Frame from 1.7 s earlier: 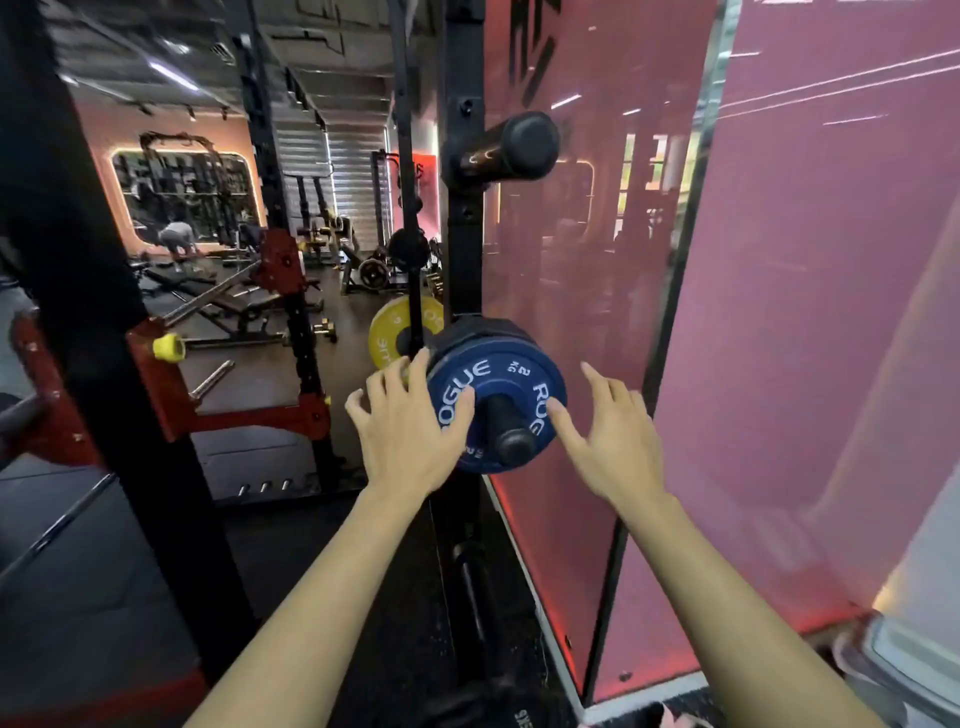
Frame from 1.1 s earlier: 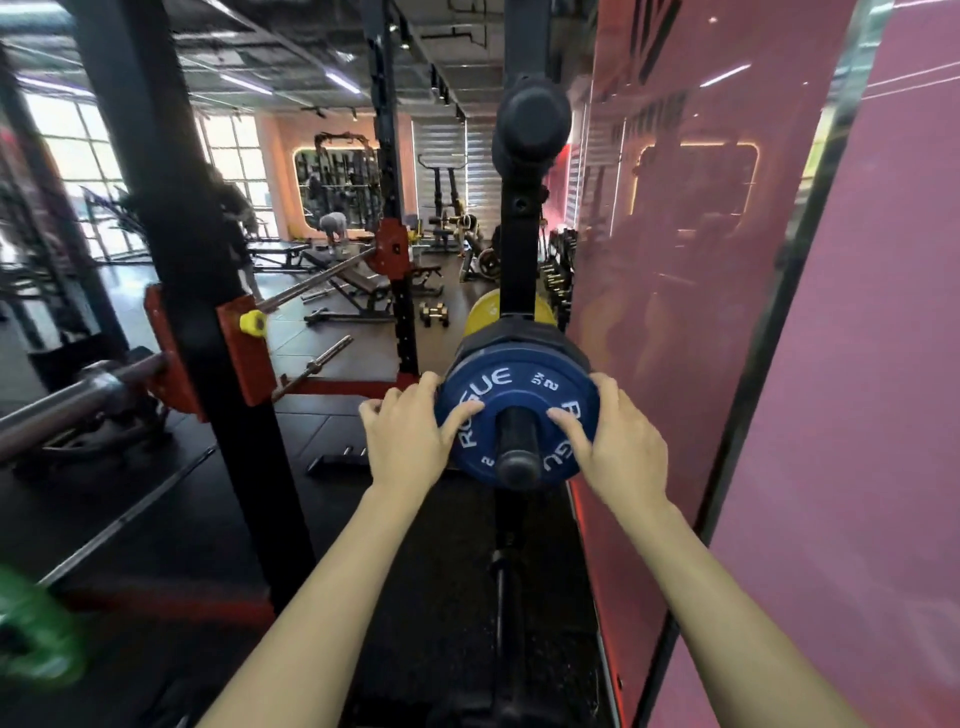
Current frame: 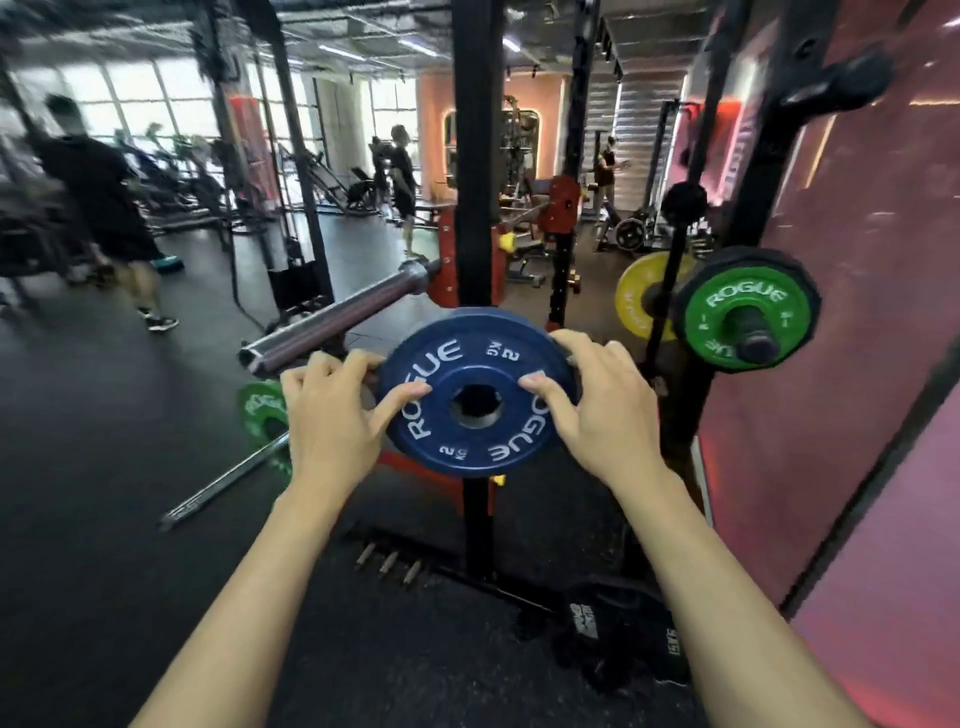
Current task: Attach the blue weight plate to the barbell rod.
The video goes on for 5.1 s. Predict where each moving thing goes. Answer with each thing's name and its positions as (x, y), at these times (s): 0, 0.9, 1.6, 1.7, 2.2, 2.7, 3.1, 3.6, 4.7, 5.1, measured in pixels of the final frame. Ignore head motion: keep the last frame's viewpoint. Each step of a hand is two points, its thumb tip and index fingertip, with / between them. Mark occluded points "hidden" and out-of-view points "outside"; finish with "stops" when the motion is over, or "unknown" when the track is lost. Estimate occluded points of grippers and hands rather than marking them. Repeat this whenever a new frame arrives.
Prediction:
blue Rogue weight plate: (477, 398) (245, 363) (285, 355) (300, 342) (352, 318) (404, 289) (427, 278) stops
left hand: (410, 383)/(367, 376) (185, 346)/(171, 350) (244, 330)/(243, 327) (257, 321)/(256, 320) (317, 299)/(309, 300) (376, 272)/(367, 273) (401, 259)/(391, 260) (367, 264)/(360, 252) (210, 330)/(221, 296) (451, 434)/(456, 368)
right hand: (516, 375)/(537, 343) (267, 333)/(288, 308) (296, 338)/(326, 319) (310, 330)/(341, 313) (364, 302)/(392, 287) (415, 274)/(440, 264) (439, 266)/(464, 256) (418, 269)/(449, 258) (288, 341)/(341, 301) (550, 475)/(650, 427)

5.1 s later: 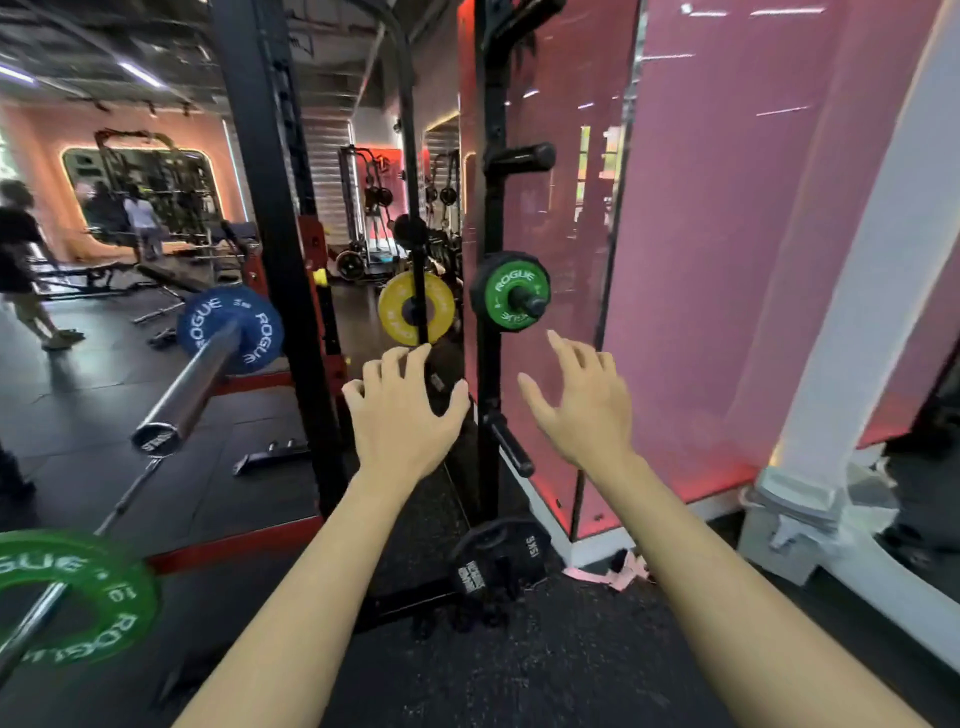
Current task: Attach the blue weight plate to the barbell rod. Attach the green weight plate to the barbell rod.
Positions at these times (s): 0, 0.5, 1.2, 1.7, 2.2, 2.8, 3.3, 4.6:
small green Rogue weight plate: (516, 296) (516, 296) (516, 296) (510, 299) (519, 301) (545, 319) (563, 309) (146, 443)
left hand: (459, 381)/(424, 350) (510, 334)/(482, 315) (494, 292)/(473, 281) (494, 293)/(478, 284) (508, 287)/(499, 275) (516, 315)/(509, 312) (524, 304)/(517, 300) (51, 458)/(41, 452)
right hand: (527, 374)/(555, 333) (582, 335)/(601, 309) (546, 286)/(553, 273) (532, 280)/(546, 270) (540, 286)/(547, 284) (576, 303)/(580, 299) (604, 298)/(608, 291) (192, 409)/(208, 394)

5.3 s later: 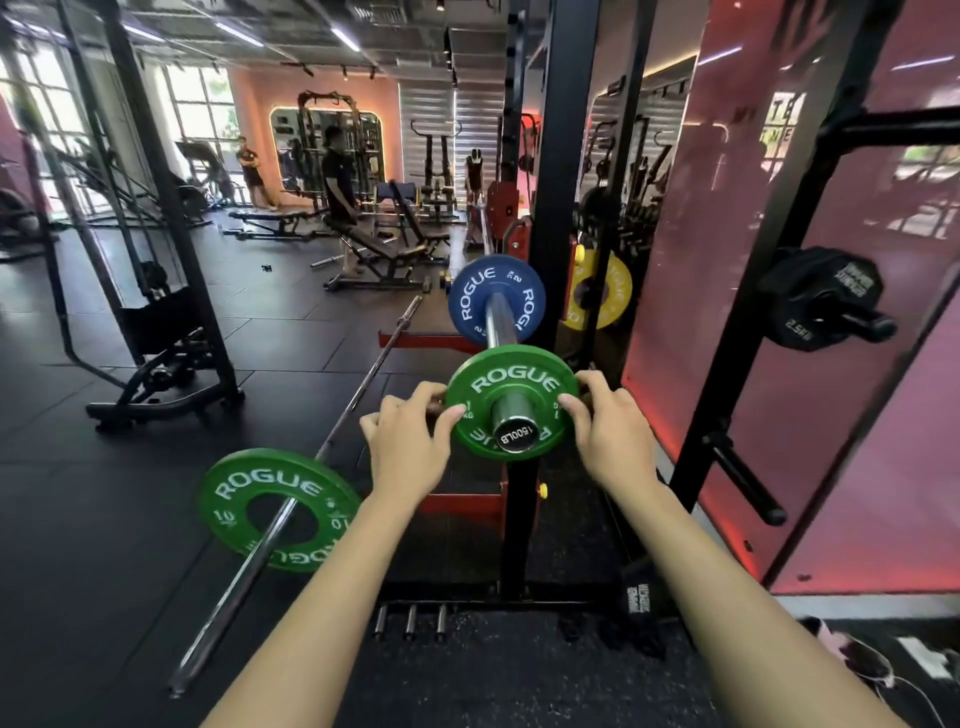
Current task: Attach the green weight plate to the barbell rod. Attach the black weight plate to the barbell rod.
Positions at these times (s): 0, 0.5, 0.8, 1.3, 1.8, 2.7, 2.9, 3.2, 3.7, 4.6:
small green Rogue weight plate: (513, 404) (509, 378) (504, 342) (497, 304) stops
left hand: (463, 402)/(447, 392) (478, 372)/(444, 348) (479, 334)/(447, 312) (478, 298)/(437, 276) (465, 316)/(445, 293) (469, 426)/(439, 391) (572, 436)/(533, 390) (859, 498)/(795, 438) outside (835, 314)/(812, 289)
right hand: (562, 395)/(576, 381) (535, 368)/(568, 340) (526, 332)/(558, 307) (513, 296)/(552, 269) (522, 312)/(555, 286) (573, 420)/(594, 379) (662, 438)/(683, 391) outside outside (938, 332)/(953, 308)

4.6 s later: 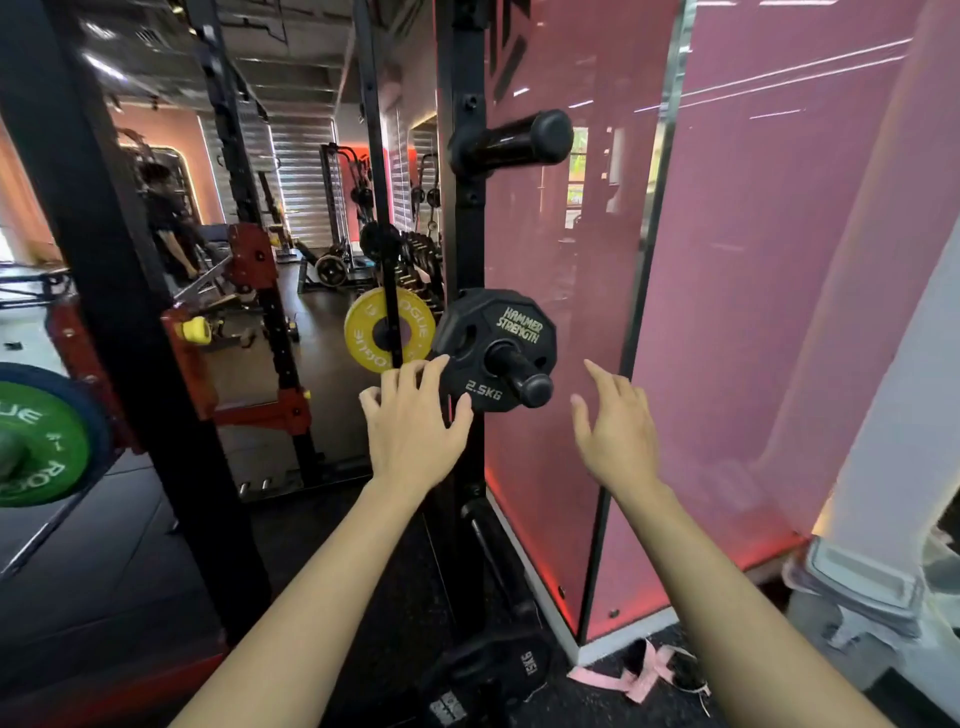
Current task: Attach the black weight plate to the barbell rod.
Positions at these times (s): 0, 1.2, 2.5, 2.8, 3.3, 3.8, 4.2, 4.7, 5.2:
black Hammer Strength 2.5 kg plate: (499, 353) (504, 374) outside outside outside outside outside outside (17, 507)
left hand: (460, 391)/(437, 357) (470, 369)/(451, 348) outside outside unknown
right hand: (578, 393)/(592, 360) (567, 363)/(567, 325) outside/(582, 716) outside outside outside outside outside outside

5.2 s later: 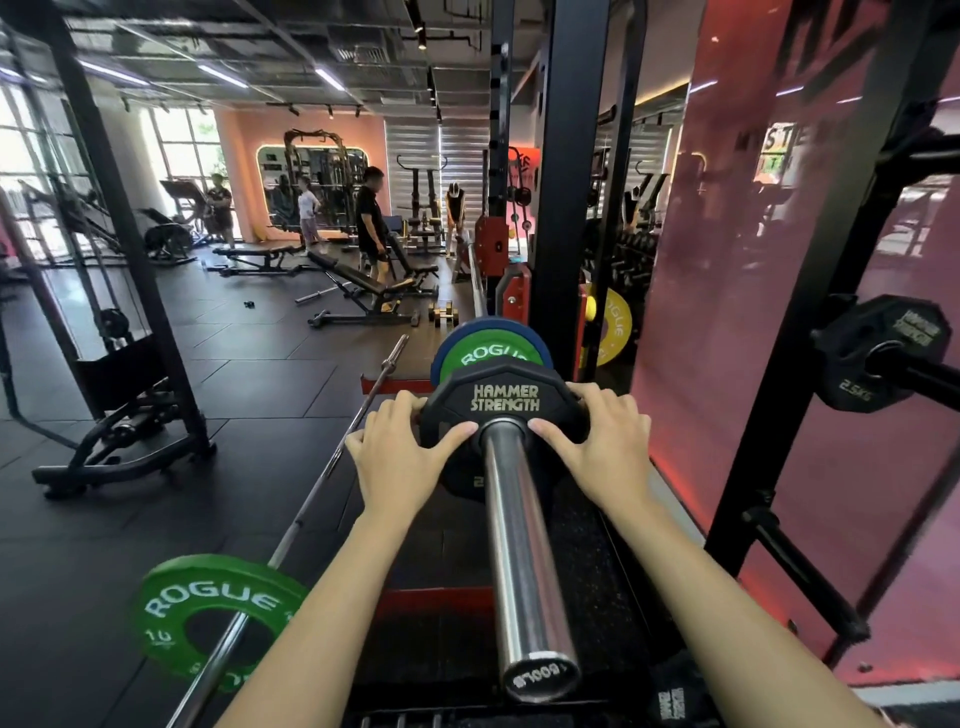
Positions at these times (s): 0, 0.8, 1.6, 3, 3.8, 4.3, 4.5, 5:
black Hammer Strength 2.5 kg plate: (502, 431) (493, 390) stops
black Hammer Strength 2.5 kg plate: (881, 354) (881, 354) (881, 354) (881, 354) (881, 354) (883, 355) (898, 357) outside
left hand: (471, 416)/(428, 413) (462, 383)/(407, 362) (518, 588)/(460, 507) outside (888, 348)/(854, 317) (850, 337)/(833, 315) (860, 347)/(838, 329) outside/(934, 380)
right hand: (535, 415)/(568, 388) (538, 377)/(578, 345) (662, 562)/(694, 479) outside outside (912, 368)/(923, 346) (938, 364)/(940, 339) outside

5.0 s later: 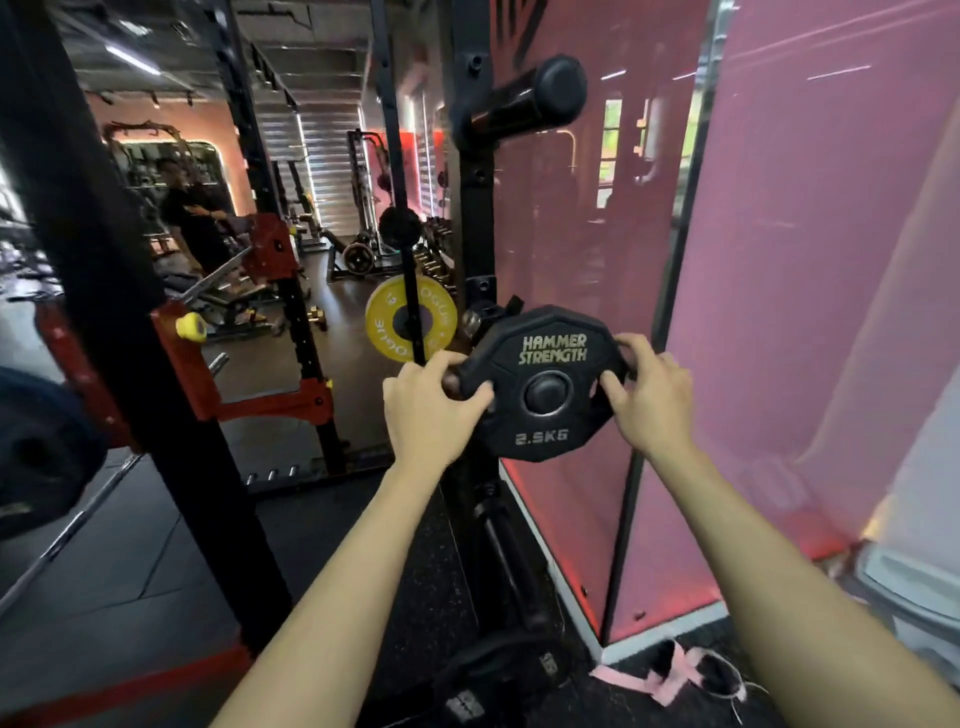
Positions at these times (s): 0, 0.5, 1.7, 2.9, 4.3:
black Hammer Strength 2.5 kg plate: (543, 386) (635, 528) outside outside outside
left hand: (490, 384)/(470, 369) (537, 506)/(516, 472) unknown
right hand: (611, 378)/(617, 347) (752, 513)/(760, 455) outside outside outside

